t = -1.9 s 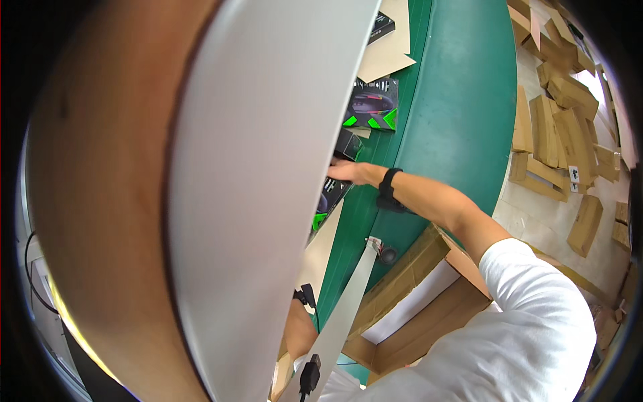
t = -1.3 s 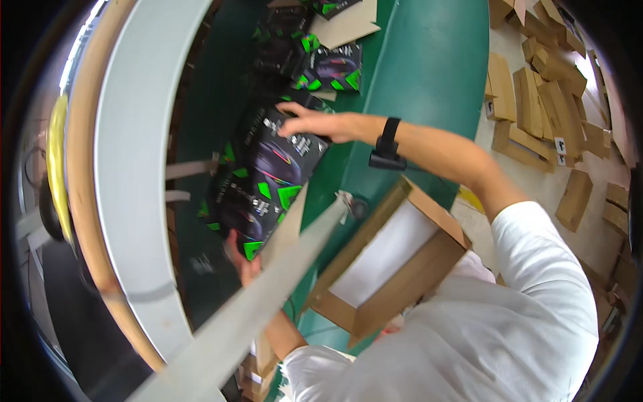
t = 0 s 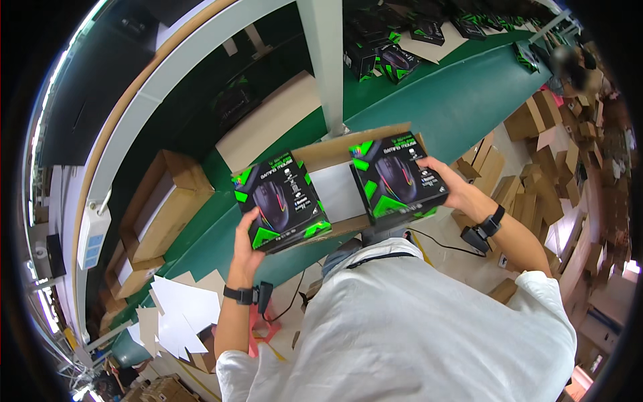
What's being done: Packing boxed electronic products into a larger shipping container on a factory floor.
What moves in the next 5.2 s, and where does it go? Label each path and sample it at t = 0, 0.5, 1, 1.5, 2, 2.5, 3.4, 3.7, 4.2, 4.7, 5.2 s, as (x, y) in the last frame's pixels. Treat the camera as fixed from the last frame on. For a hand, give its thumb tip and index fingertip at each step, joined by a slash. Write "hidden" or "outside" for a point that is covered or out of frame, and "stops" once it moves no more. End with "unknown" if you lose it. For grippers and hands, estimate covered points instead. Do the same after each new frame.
stack of black-green mouse boxes: (281, 201) (297, 200) (278, 208) (273, 212) stops
stack of black-green mouse boxes: (398, 176) (353, 182) (326, 192) stops
black-green mouse box: (360, 60) (360, 60) (360, 60) (370, 70) (343, 89) (388, 162) (365, 165) (365, 163) (346, 182) (397, 163) (373, 172)
black-green mouse box: (233, 100) (233, 100) (233, 100) (228, 111) (224, 120) (221, 129) (269, 217) (273, 210) (279, 212) (276, 212) (291, 208)
left hand: (258, 211)/(266, 206) (285, 209)/(267, 193) (268, 212)/(249, 195) (217, 111)/(209, 108) (264, 66)/(260, 63) (185, 140)/(176, 142) (225, 232)/(224, 223) (230, 228)/(228, 221) (235, 224)/(234, 216) (236, 225)/(235, 217) (250, 214)/(248, 205)
right hand: (420, 162)/(405, 169) (371, 172)/(368, 164) (350, 184)/(348, 189) (363, 66)/(384, 47) (368, 76)/(378, 70) (441, 148)/(423, 148) (364, 181)/(363, 154) (366, 180)/(382, 158) (359, 178)/(363, 165) (403, 153)/(407, 143) (385, 186)/(369, 147)

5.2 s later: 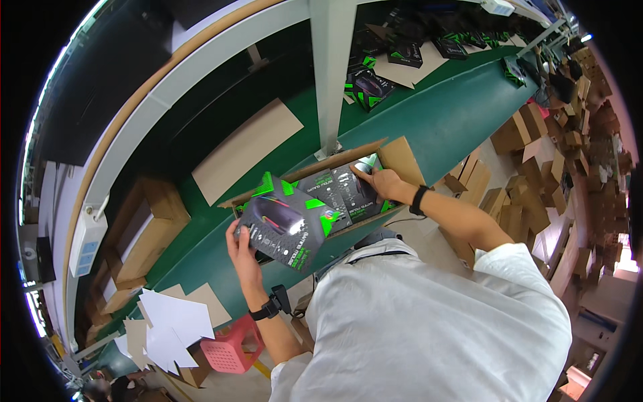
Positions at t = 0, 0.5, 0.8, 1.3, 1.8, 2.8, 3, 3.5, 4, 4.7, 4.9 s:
long open cardboard carton: (327, 196) (327, 196) (327, 196) (327, 196) (327, 196) (327, 196) (327, 196) (320, 202) (210, 196) (203, 170) (191, 175)
black-green mouse box: (285, 221) (374, 189) (372, 180) (368, 187) (372, 188) hidden hidden hidden hidden hidden hidden
white and brown cardboard liner sheet: (247, 151) (247, 151) (247, 151) (247, 151) (250, 154) (351, 189) (344, 197) (317, 202) (207, 190) hidden hidden
left hand: (245, 226)/(243, 218) (328, 171)/(330, 166) (313, 166)/(319, 163) (237, 186)/(240, 180) (220, 181)/(200, 163) (321, 243)/(333, 218) (315, 238)/(314, 220) (244, 252)/(232, 249) (159, 248)/(160, 240) (240, 165)/(240, 166) (349, 168)/(332, 164)
right hand: (376, 200)/(361, 162) (393, 176)/(382, 170) (392, 167)/(384, 174) (384, 185)/(395, 170) (395, 205)/(398, 177) (463, 135)/(419, 135) (421, 145)/(403, 135) (407, 177)/(408, 167) (289, 169)/(280, 159) (456, 241)/(453, 237) (463, 270)/(464, 267)

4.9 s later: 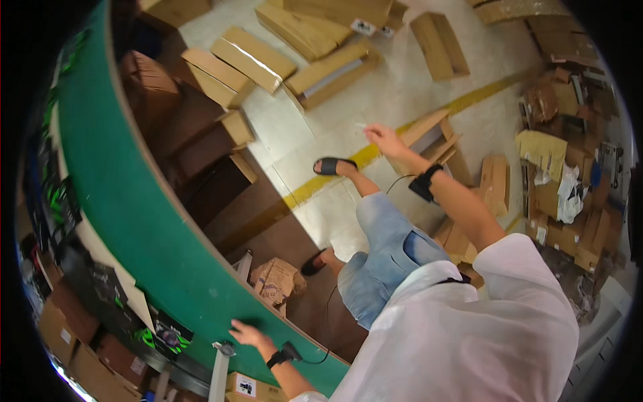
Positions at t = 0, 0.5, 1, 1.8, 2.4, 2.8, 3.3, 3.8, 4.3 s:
long open cardboard carton: (332, 75) (325, 79) (280, 171) (302, 382) (284, 379) (296, 387) (300, 383) stops
left hand: (231, 326)/(231, 330) (233, 332)/(225, 335) (240, 301)/(235, 317) (322, 400)/outside (312, 398)/(301, 401) (297, 397)/(297, 396) (305, 400)/(304, 400) stops
right hand: (366, 136)/(362, 129) (303, 112)/(308, 98) (345, 168)/(343, 159) (338, 379)/(338, 369) (279, 382)/(271, 378) (280, 384)/(267, 385) (250, 359)/(245, 362) (254, 361)/(254, 354) (249, 361)/(246, 350)

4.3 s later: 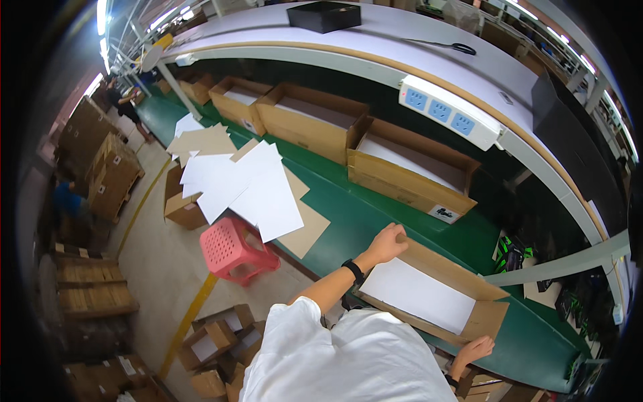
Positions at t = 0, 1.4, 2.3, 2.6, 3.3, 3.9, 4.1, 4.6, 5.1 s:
long open cardboard carton: (427, 293) (429, 291) (430, 294) (423, 293) (430, 305) (447, 308) stops
stack of black-green mouse boxes: hidden hidden hidden hidden hidden (506, 212) (506, 212) (501, 216) (507, 226)
stack of black-green mouse boxes: (510, 254) (510, 254) (510, 254) (510, 254) (510, 254) (510, 254) (510, 254) (494, 253) (486, 256)
left hand: (405, 244)/(402, 236) (407, 243)/(406, 234) (407, 246)/(410, 232) (399, 242)/(398, 234) (486, 249)/(480, 244) (479, 233)/(479, 217) (480, 240)/(485, 222) (493, 210)/(477, 209) (502, 218)/(491, 224)
right hand: (485, 337)/(483, 338) (482, 336)/(477, 339) (483, 340)/(481, 343) (479, 336)/(474, 340) (478, 363)/(471, 365) (514, 306)/(508, 304) (509, 286)/(503, 288) (488, 267)/(491, 269) (488, 251)/(488, 257)

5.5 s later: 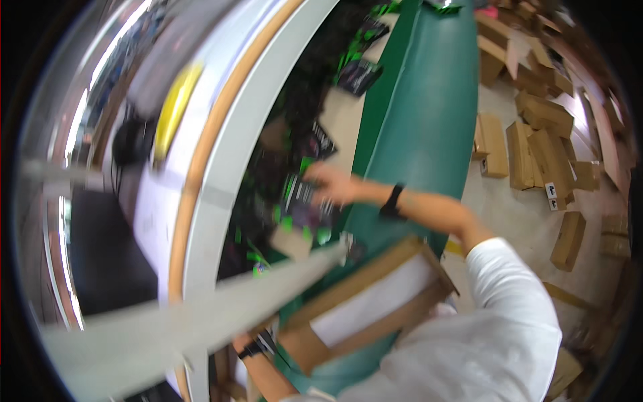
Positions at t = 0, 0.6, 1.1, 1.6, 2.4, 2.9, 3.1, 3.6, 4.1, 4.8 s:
long open cardboard carton: (367, 304) (367, 304) (359, 327) (357, 340) (345, 358) (332, 357) (332, 357) (337, 357) (334, 365) hidden
stack of black-green mouse boxes: (251, 263) (346, 336) (371, 374) (357, 389) outside (315, 393) (314, 399) (319, 380) (313, 385) hidden
stack of black-green mouse boxes: (308, 204) (394, 337) (404, 351) (385, 361) (369, 381) (336, 380) (353, 376) (352, 359) (337, 381) hidden
left hand: (231, 310)/(223, 299) (320, 342)/(330, 331) (349, 386)/(360, 375) (337, 401)/(348, 390) outside/(324, 401) (293, 396)/(304, 389) outside/(305, 399) (313, 393)/(308, 386) (305, 398)/(303, 395) (408, 302)/(406, 302)
right hand: (316, 199)/(306, 176) (411, 293)/(396, 282) (396, 316)/(384, 310) (369, 331)/(376, 326) (380, 355)/(384, 350) (354, 362)/(351, 340) (363, 355)/(367, 339) (366, 348)/(374, 341) (341, 368)/(337, 364) outside

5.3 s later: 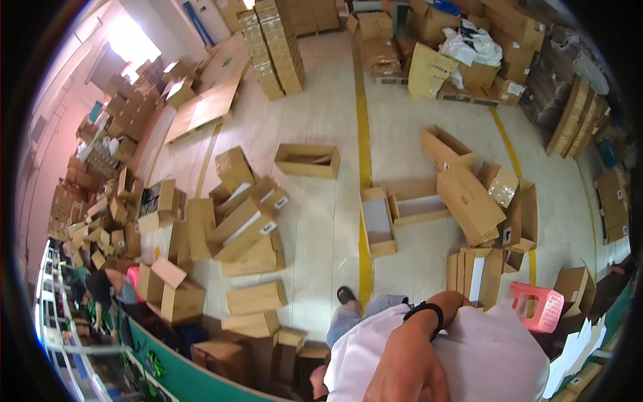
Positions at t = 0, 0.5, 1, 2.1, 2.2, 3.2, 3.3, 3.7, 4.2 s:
left hand: (329, 374)/(327, 373) (259, 255)/(263, 256) (278, 251)/(277, 253) (244, 147)/(247, 149) (242, 151)/(247, 152) (250, 141)/(256, 143) (258, 135)/(262, 135) (245, 148)/(250, 151) (196, 178)/(199, 179)
right hand: outside (355, 209)/(309, 218) (234, 66)/(219, 82) (222, 50)/(220, 57) (220, 49)/(218, 56) (225, 78)/(226, 81) (219, 92)/(221, 95) (190, 125)/(191, 128) (175, 142)/(179, 143)

